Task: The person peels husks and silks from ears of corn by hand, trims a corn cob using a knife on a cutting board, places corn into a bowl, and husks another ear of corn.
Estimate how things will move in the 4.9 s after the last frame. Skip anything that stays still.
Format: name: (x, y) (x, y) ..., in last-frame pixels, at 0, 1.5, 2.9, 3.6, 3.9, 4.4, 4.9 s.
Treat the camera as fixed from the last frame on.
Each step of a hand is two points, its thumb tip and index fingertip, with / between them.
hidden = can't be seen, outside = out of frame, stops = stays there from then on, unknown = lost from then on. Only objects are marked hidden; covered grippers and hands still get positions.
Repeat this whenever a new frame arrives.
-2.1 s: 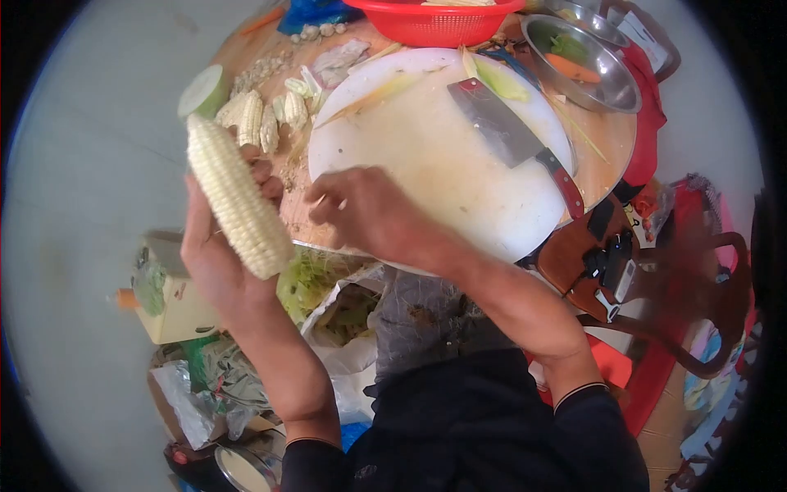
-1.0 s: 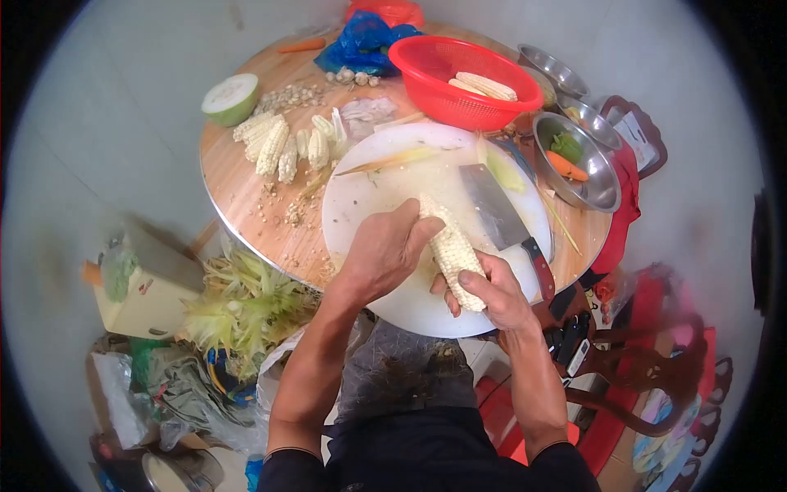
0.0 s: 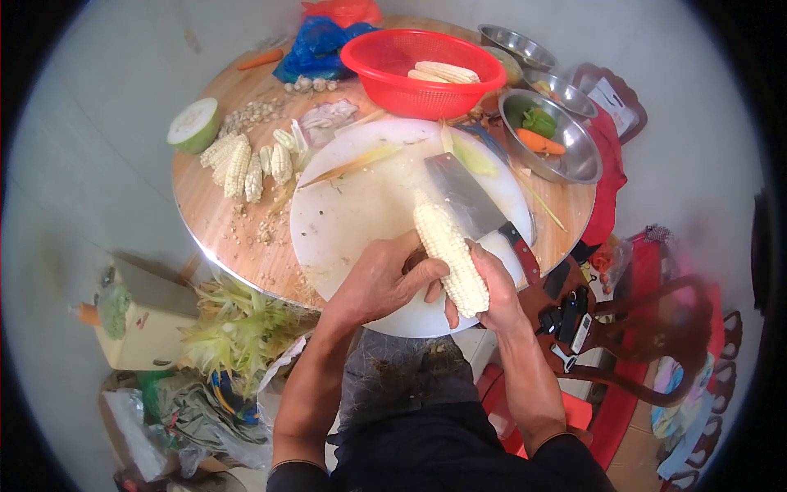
husked white corn cob: (450, 256) (459, 261) (439, 249) (432, 265) (437, 267) (414, 256) (424, 261)
left hand: (436, 250)/(429, 265) (413, 239)/(405, 266) (207, 316)/(199, 298) (421, 263)/(420, 236) (437, 273)/(433, 238) (390, 236)/(408, 217) (408, 244)/(416, 223)
right hand: (481, 241)/(434, 245) (484, 252)/(449, 278) (459, 267)/(445, 248) (461, 266)/(462, 249) (445, 243)/(450, 234) (467, 272)/(479, 276) (462, 253)/(470, 258)

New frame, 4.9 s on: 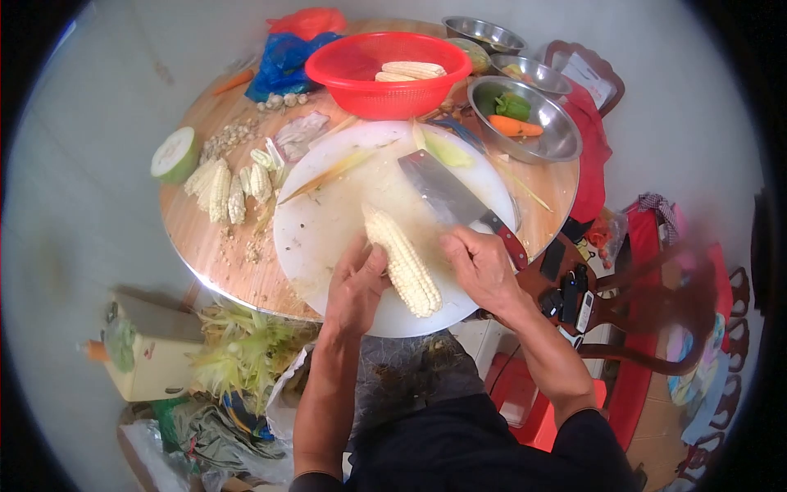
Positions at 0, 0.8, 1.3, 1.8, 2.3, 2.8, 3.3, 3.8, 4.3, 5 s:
husked white corn cob: (402, 261) (415, 251) (409, 250) (427, 254) (439, 262) (448, 257) (453, 249) (446, 253) (415, 252) (399, 258)
left hand: (382, 246)/(391, 224) (395, 235)/(391, 223) (378, 241)/(385, 232) (405, 254)/(396, 226) (405, 245)/(408, 273) (426, 263)/(420, 268) (426, 275)/(423, 287) (429, 269)/(425, 263) (394, 249)/(400, 228) (376, 254)/(389, 219)
right hand: (439, 247)/(449, 252) (440, 276)/(444, 267) (438, 281)/(435, 268) (454, 273)/(447, 249) (478, 254)/(448, 281) (484, 251)/(448, 270) (489, 244)/(449, 262) (480, 247)/(448, 267) (437, 293)/(431, 275) (447, 279)/(456, 255)

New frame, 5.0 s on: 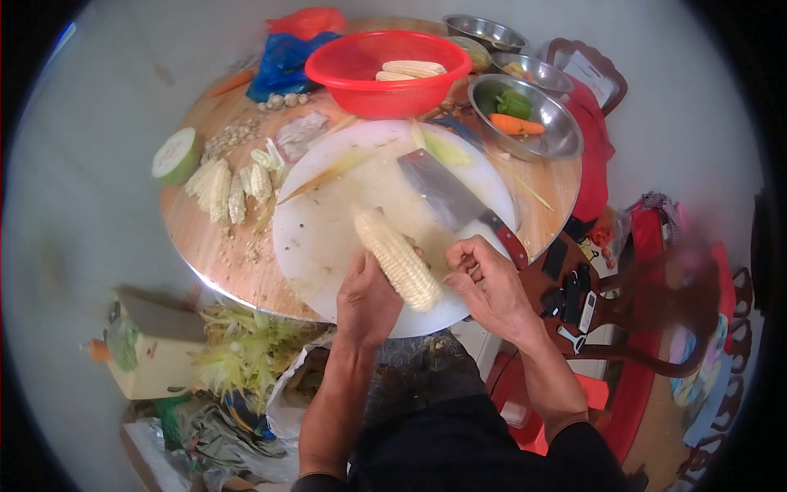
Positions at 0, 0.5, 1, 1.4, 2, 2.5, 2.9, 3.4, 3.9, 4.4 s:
husked white corn cob: (396, 258) (410, 269) (417, 268) (430, 273) (436, 253) (447, 275) (452, 282) (446, 265) (426, 252) (422, 264)
left hand: (372, 255)/(386, 219) (389, 258)/(405, 230) (398, 256)/(413, 233) (420, 263)/(424, 234) (406, 239)/(413, 225) (418, 238)/(409, 255) (401, 229)/(402, 256) (385, 225)/(406, 220) (431, 261)/(424, 218) (422, 271)/(428, 229)
right hand: (445, 280)/(454, 255) (453, 233)/(465, 244) (438, 239)/(456, 247) (444, 231)/(465, 239) (416, 298)/(430, 247) (440, 311)/(435, 262) (458, 315)/(431, 270) (454, 291)/(426, 264) (427, 291)/(443, 234) (465, 218)/(476, 231)

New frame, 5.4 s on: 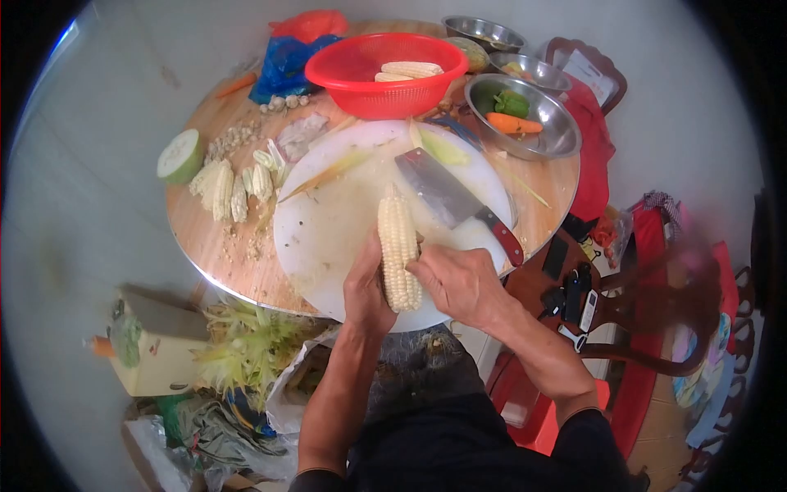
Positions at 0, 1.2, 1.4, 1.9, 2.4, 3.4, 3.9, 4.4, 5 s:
husked white corn cob: (398, 250) (399, 218) (395, 207) (388, 196) (386, 230) (393, 236) (395, 233) (383, 235) (354, 249)
cleaver with red handle: (449, 196) (449, 196) (449, 196) (449, 196) (446, 193) (402, 205) (401, 201) (409, 204) (425, 208)
left hand: (369, 232)/(400, 219) (371, 195)/(387, 178) (369, 190)/(387, 177) (377, 182)/(374, 168) (400, 246)/(388, 210) (400, 248)/(385, 222) (400, 240)/(386, 222) (387, 241)/(374, 222) (344, 235)/(359, 201)
right hand: (417, 271)/(426, 268) (408, 227)/(431, 224) (444, 198)/(456, 202) (421, 231)/(438, 221) (484, 223)/(486, 202) (444, 241)/(457, 241) (445, 233)/(460, 234) (446, 226)/(456, 226) (445, 227)/(446, 242)

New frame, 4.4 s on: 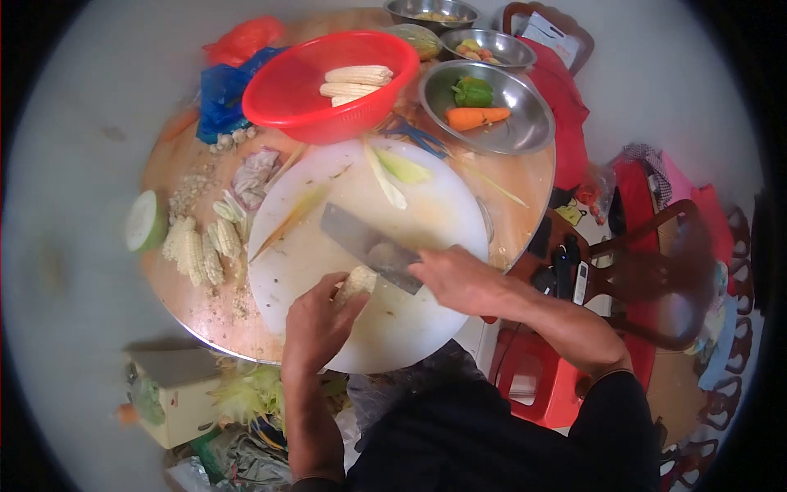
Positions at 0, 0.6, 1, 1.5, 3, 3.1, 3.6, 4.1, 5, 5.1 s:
husked white corn cob: (355, 287) (331, 325) (309, 327) (345, 307) (344, 84) (345, 85) (354, 84) stops
cleaver with red handle: (375, 250) (394, 244) (362, 235) (385, 232) stops
left hand: (359, 299)/(343, 278) (314, 330)/(321, 276) (253, 310)/(296, 271) (296, 295)/(329, 264) (246, 355)/(243, 343) (250, 374)/(247, 366) (340, 426)/(338, 418) (335, 367)/(345, 372) (342, 380)/(341, 385) (344, 378)/(342, 383)
right hand: (416, 273)/(426, 267) (416, 268)/(420, 278) (391, 250)/(398, 257) (336, 319)/(361, 294) (345, 91)/(362, 76) (351, 88)/(363, 73) (405, 187)/(401, 176) (421, 308)/(415, 302) (427, 312)/(418, 297) (427, 314)/(420, 299)

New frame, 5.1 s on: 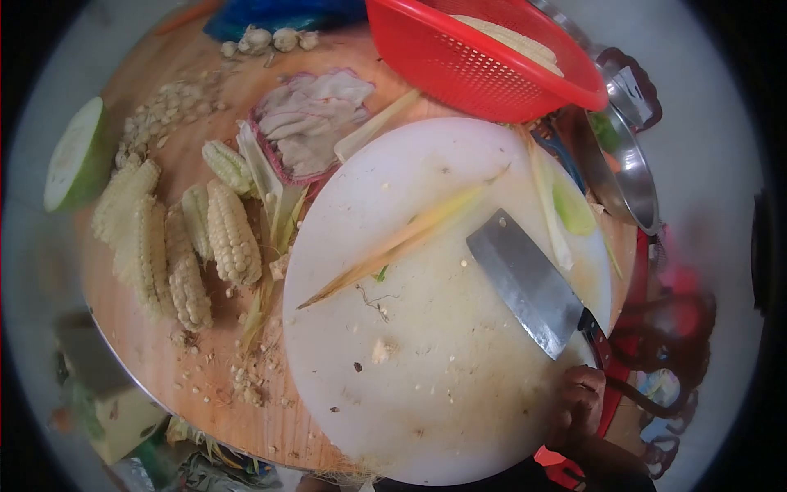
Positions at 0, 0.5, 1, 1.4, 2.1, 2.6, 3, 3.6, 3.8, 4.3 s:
ear of corn in green husk: hidden hidden hidden hidden outside (594, 359) (656, 310) (631, 374) (630, 367) (592, 367)
left hand: (328, 404)/(323, 407) (334, 398)/(327, 400) (346, 396)/(339, 395) (326, 432)/(316, 424) outside (369, 478)/(408, 454) (643, 389)/(624, 337) (647, 407)/(625, 320) (640, 404)/(627, 316) (568, 335)/(566, 260)
right hand: (555, 406)/(563, 394) (546, 409)/(556, 399) (552, 406)/(561, 402) (569, 421)/(581, 419) unknown

